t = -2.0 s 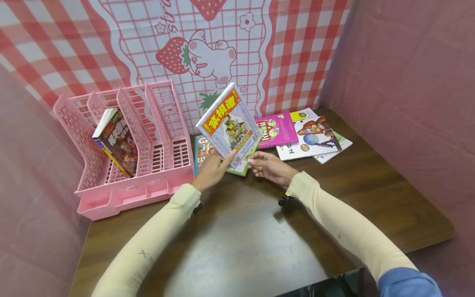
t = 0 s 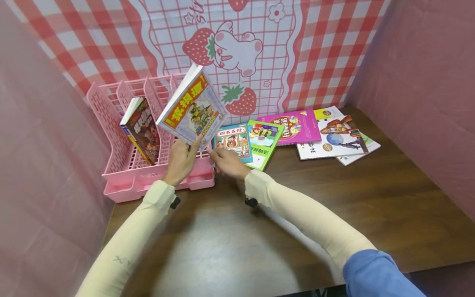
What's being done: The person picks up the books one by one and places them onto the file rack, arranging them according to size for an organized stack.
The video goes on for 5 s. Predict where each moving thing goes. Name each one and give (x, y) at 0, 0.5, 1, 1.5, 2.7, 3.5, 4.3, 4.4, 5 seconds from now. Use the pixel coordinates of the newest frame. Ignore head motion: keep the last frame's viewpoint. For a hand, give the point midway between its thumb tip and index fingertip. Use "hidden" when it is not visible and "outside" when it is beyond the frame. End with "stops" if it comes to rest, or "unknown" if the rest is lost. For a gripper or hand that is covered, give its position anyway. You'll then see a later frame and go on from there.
pale comic book with red and yellow title: (193, 109) (183, 109) (157, 116) (121, 123) (78, 134) (103, 122) (112, 130) stops
left hand: (206, 132) (197, 134) (171, 141) (143, 147) (100, 159) (119, 149) (120, 151) (122, 152) (148, 138)

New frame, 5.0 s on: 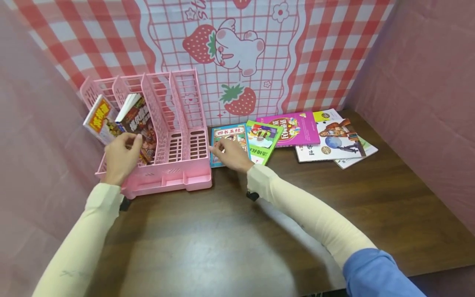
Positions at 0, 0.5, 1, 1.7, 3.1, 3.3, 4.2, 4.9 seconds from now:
blue illustrated book: (230, 141) (230, 141) (230, 141) (231, 146) (249, 124) (247, 120) (235, 130) (234, 135)
left hand: (144, 136) (175, 138) (201, 142) (213, 146) (217, 148) (221, 148) (233, 161) (234, 154)
right hand: (217, 150) (243, 145) (261, 150) (249, 162) (272, 149) (270, 149) (262, 156) (262, 158)

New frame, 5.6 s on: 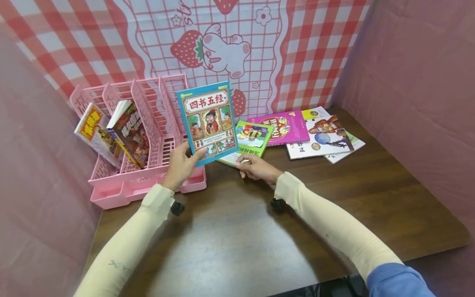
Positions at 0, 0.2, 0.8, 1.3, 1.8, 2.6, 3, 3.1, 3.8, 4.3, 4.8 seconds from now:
blue illustrated book: (209, 123) (200, 123) (175, 120) (168, 121) (156, 121) (94, 117) (51, 114) (46, 114) (53, 127) (81, 129) (98, 134)
left hand: (210, 147) (203, 146) (185, 144) (178, 145) (167, 145) (118, 143) (87, 140) (84, 140) (82, 153) (104, 157) (115, 159)
right hand: (240, 165) (232, 168) (208, 163) (207, 164) (205, 159) stops

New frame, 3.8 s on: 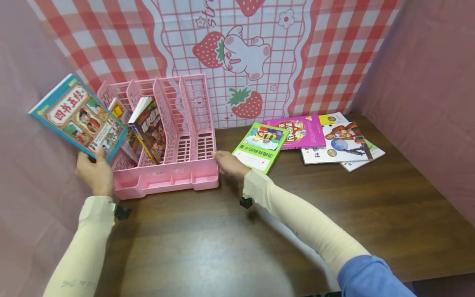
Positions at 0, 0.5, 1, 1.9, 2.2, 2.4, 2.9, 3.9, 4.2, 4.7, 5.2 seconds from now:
blue illustrated book: (82, 120) (106, 123) (121, 129) (118, 126) (119, 126) stops
left hand: (105, 145) (124, 150) (133, 153) (128, 146) (129, 147) (132, 149) (140, 144) (203, 144) (215, 147) (236, 156) (251, 167)
right hand: (218, 158) (218, 158) (219, 158) (217, 159) (217, 158) (217, 158) (220, 156) (252, 149) (275, 141) (292, 137) (286, 137)

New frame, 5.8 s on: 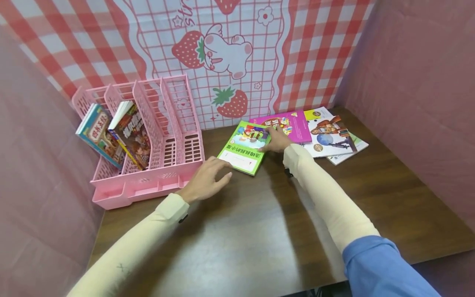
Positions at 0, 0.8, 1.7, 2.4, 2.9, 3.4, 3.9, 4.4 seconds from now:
green paperback book: (246, 147) (252, 170) (259, 175) (253, 161) (246, 146) (237, 145) (225, 135) (201, 128)
left hand: (236, 171) (238, 174) (234, 174) (233, 173) (242, 175) (242, 171) (234, 166) (217, 158)
right hand: (266, 139) (277, 157) (285, 168) (279, 165) (271, 157) (262, 158) (261, 166) (245, 171)

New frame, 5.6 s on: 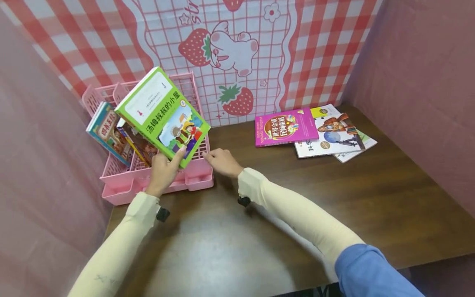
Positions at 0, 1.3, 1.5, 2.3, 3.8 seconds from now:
green paperback book: (164, 118) (123, 119) (113, 119) (116, 117) (138, 126)
left hand: (190, 148) (154, 148) (145, 147) (139, 150) (151, 147)

